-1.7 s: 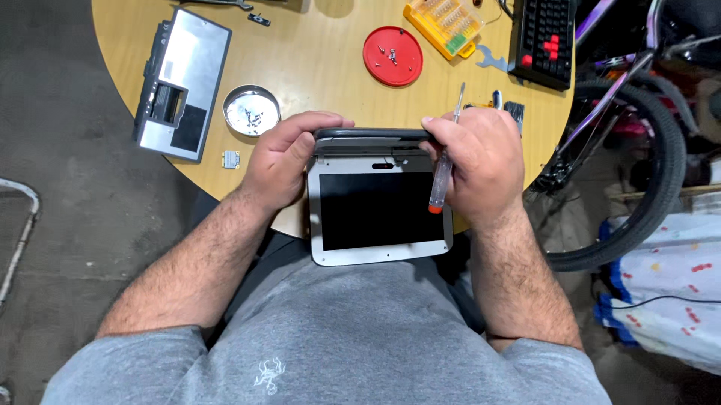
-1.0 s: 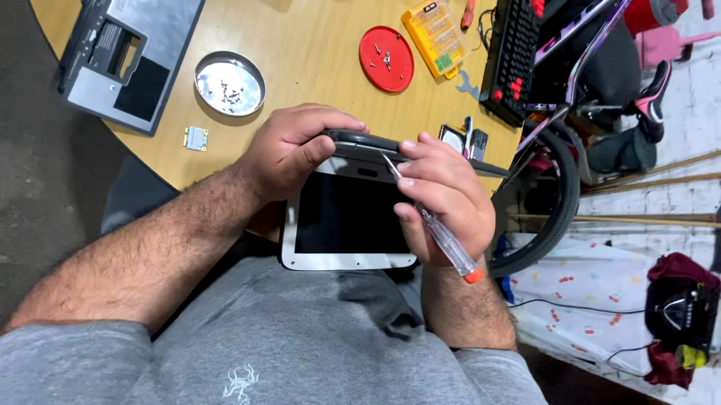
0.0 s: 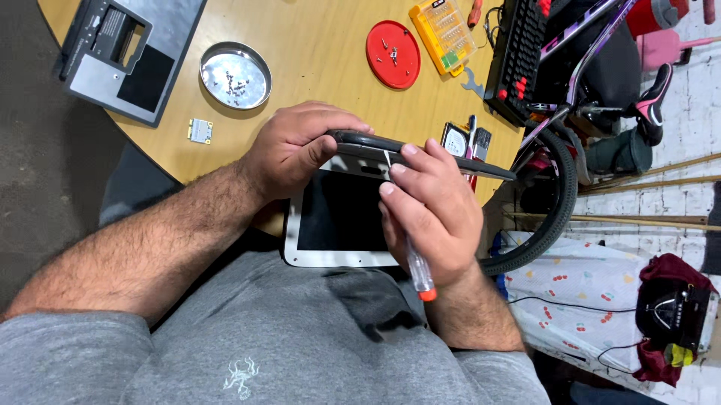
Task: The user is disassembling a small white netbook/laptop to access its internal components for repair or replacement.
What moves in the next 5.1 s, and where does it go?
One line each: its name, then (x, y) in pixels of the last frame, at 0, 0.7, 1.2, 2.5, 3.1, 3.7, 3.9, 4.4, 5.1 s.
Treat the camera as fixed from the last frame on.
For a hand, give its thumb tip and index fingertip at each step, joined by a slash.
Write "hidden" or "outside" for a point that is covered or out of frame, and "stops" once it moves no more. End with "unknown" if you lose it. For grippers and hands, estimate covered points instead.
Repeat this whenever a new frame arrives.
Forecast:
small white netbook: (351, 199) (361, 201) (349, 204) (374, 204) (382, 206) (389, 213) (392, 209) stops
clear screwdriver with orange cap: (413, 247) (483, 194) (402, 248) (479, 187) (486, 187) (483, 210) (509, 252) (471, 244) (460, 252)
left hand: (336, 144)/(366, 129) (334, 152)/(367, 140) (362, 150)/(372, 131) (350, 160)/(364, 153) (355, 165)/(361, 154) (376, 176)/(352, 164) (374, 170)/(355, 157) (369, 161)/(355, 158) (366, 159)/(357, 159)
right hand: (380, 204)/(378, 192) (414, 176)/(405, 173) (375, 205)/(376, 191) (420, 171)/(406, 168) (425, 173)/(411, 171) (429, 193)/(409, 186) (469, 230)/(450, 212) (438, 220)/(433, 203) (429, 211)/(428, 202)

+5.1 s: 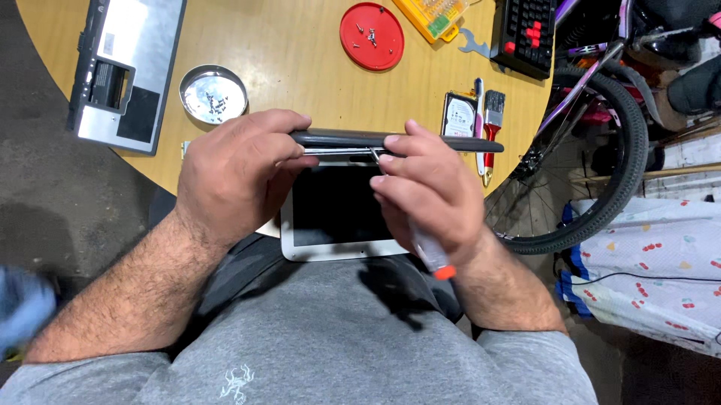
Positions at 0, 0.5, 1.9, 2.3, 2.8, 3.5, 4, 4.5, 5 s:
small white netbook: (344, 191) (363, 186) (369, 187) (374, 184) (379, 186) (386, 190) (389, 193) (392, 198) (404, 196)
clear screwdriver with orange cap: (419, 231) (469, 222) (458, 225) (489, 221) (497, 226) (487, 212) (453, 192) (447, 197) (517, 233)
left hand: (309, 150)/(299, 153) (316, 143)/(290, 144) (311, 142)/(291, 142) (314, 138)/(290, 132) (306, 142)/(290, 145) (317, 139)/(297, 139) (357, 172)/(366, 129) (352, 161)/(365, 152) (363, 152)/(359, 148)
right hand: (379, 193)/(377, 183) (432, 197)/(429, 182) (421, 190)/(420, 181) (458, 190)/(450, 183) (470, 197)/(459, 186) (449, 184)/(452, 179) (430, 185)/(421, 166) (426, 178)/(417, 165) (490, 215)/(485, 178)

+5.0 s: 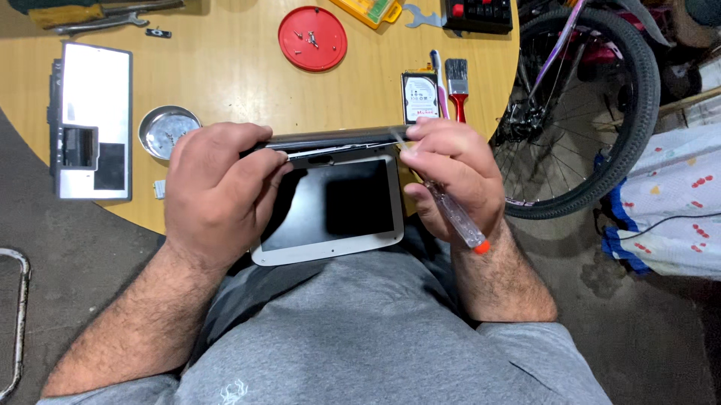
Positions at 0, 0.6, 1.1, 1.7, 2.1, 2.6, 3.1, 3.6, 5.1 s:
small white netbook: (329, 191) (325, 188) (321, 190) (325, 189) (320, 189) (335, 184) (345, 184) (347, 183) (395, 190)
clear screwdriver with orange cap: (447, 205) (421, 212) (418, 218) (421, 209) (465, 197) (482, 198) (471, 208) (508, 171) (495, 193)
left hand: (285, 157)/(277, 155) (290, 155)/(278, 157) (287, 152)/(280, 157) (289, 152)/(281, 158) (285, 155)/(275, 161) (284, 156)/(276, 156) (279, 154)/(273, 159) (280, 153)/(274, 159) (398, 159)/(407, 157)
right hand: (412, 192)/(405, 156) (388, 184)/(392, 176) (388, 182)/(392, 179) (387, 175)/(390, 172) (411, 174)/(411, 168) (450, 181)/(449, 168) (436, 174)/(440, 167) (472, 159)/(463, 152) (457, 167)/(456, 164)

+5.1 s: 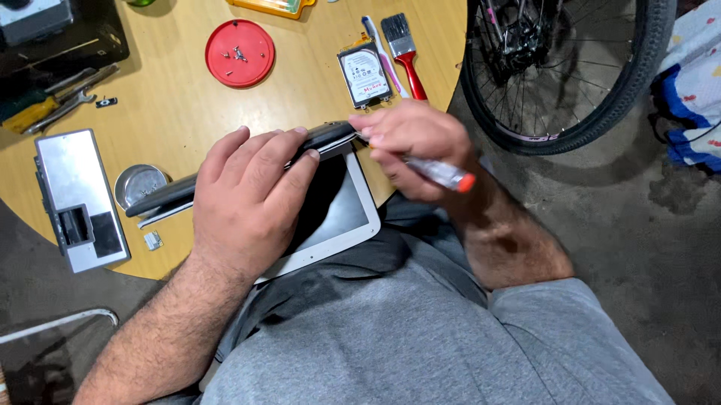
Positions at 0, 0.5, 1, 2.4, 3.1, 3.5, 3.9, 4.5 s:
small white netbook: (310, 197) (315, 194) (316, 190) (324, 180) stops
clear screwdriver with orange cap: (422, 166) (432, 149) (440, 140) (426, 164) (437, 150) (426, 160) (396, 191) (431, 158)
left hand: (300, 166)/(313, 159) (297, 155)/(301, 149) (296, 154)/(297, 153) (297, 153)/(301, 154) (299, 154)/(295, 149) (300, 155)/(296, 154) (300, 150)/(297, 154) (303, 164)/(289, 159)
right hand: (372, 152)/(371, 148) (391, 144)/(381, 140) (394, 136)/(397, 136) (386, 158)/(377, 150) (403, 141)/(397, 140) (395, 154)/(391, 148) (362, 172)/(369, 161) (417, 164)/(395, 135)

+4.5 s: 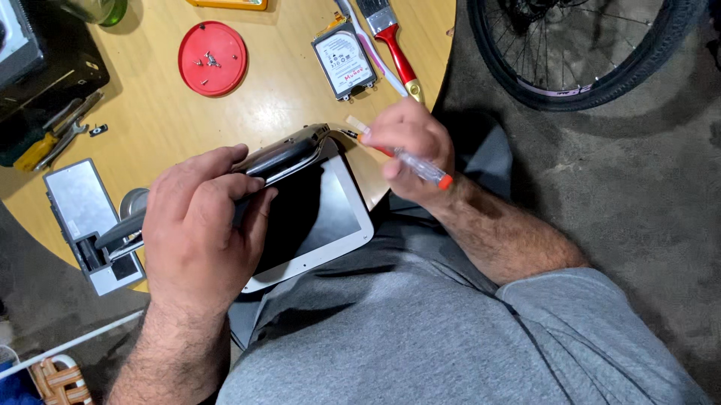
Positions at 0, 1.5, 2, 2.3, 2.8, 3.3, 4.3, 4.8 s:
small white netbook: (291, 202) (295, 205) (296, 206) (299, 205) (303, 203) (301, 207) (284, 209) (268, 201)
clear screwdriver with orange cap: (408, 161) (378, 182) (387, 172) (392, 166) (385, 179) (364, 199) (395, 244) (395, 232)
left hand: (269, 185)/(248, 186) (269, 188)/(264, 190) (271, 187)/(265, 191) (275, 185)/(262, 191) (278, 192)/(266, 193) (277, 187)/(266, 190) (253, 192)/(235, 180) (224, 171)/(192, 144)
right hand: (389, 173)/(368, 137) (361, 185)/(348, 171) (365, 174)/(349, 170) (366, 170)/(356, 169) (361, 178)/(351, 175) (345, 187)/(339, 182) (371, 258)/(365, 240) (369, 256)/(364, 231)

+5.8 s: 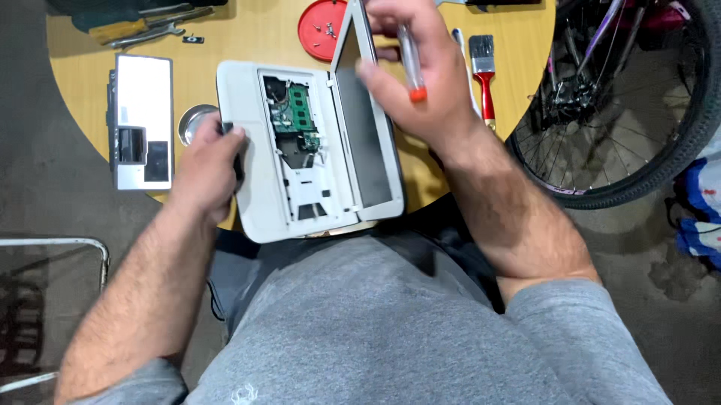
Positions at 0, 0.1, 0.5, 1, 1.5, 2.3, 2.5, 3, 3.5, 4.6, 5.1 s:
small white netbook: (327, 141) (320, 144) (340, 141) (346, 139) (340, 136) (330, 135) (332, 135) (329, 135) (323, 119) stops
clear screwdriver with orange cap: (408, 51) (414, 87) (451, 136) (472, 109) (474, 62) (470, 157) (436, 198) (408, 218) (416, 224) (530, 181) (474, 187)
white palm rest cover: (276, 158) (275, 161) (312, 183) (322, 184) (333, 197) (343, 195) (344, 195) (343, 201) (344, 202) (363, 189) (256, 115)
left hand: (241, 132)/(249, 116) (238, 148)/(245, 134) (296, 218)/(288, 185) (291, 230)/(242, 165) (296, 242)/(273, 188) (304, 245)/(293, 198) (300, 245)/(288, 198) (302, 242)/(286, 204) (307, 246)/(285, 210) (225, 239)/(272, 204) (143, 235)/(184, 157)
right hand: (365, 68)/(372, 12) (378, 129)/(379, 54) (417, 147)/(427, 116) (436, 116)/(452, 98) (432, 55)/(446, 45) (438, 154)/(446, 134) (405, 222)/(405, 188) (395, 244)/(389, 214) (393, 238)/(398, 225) (497, 185)/(523, 171) (436, 211)/(458, 170)

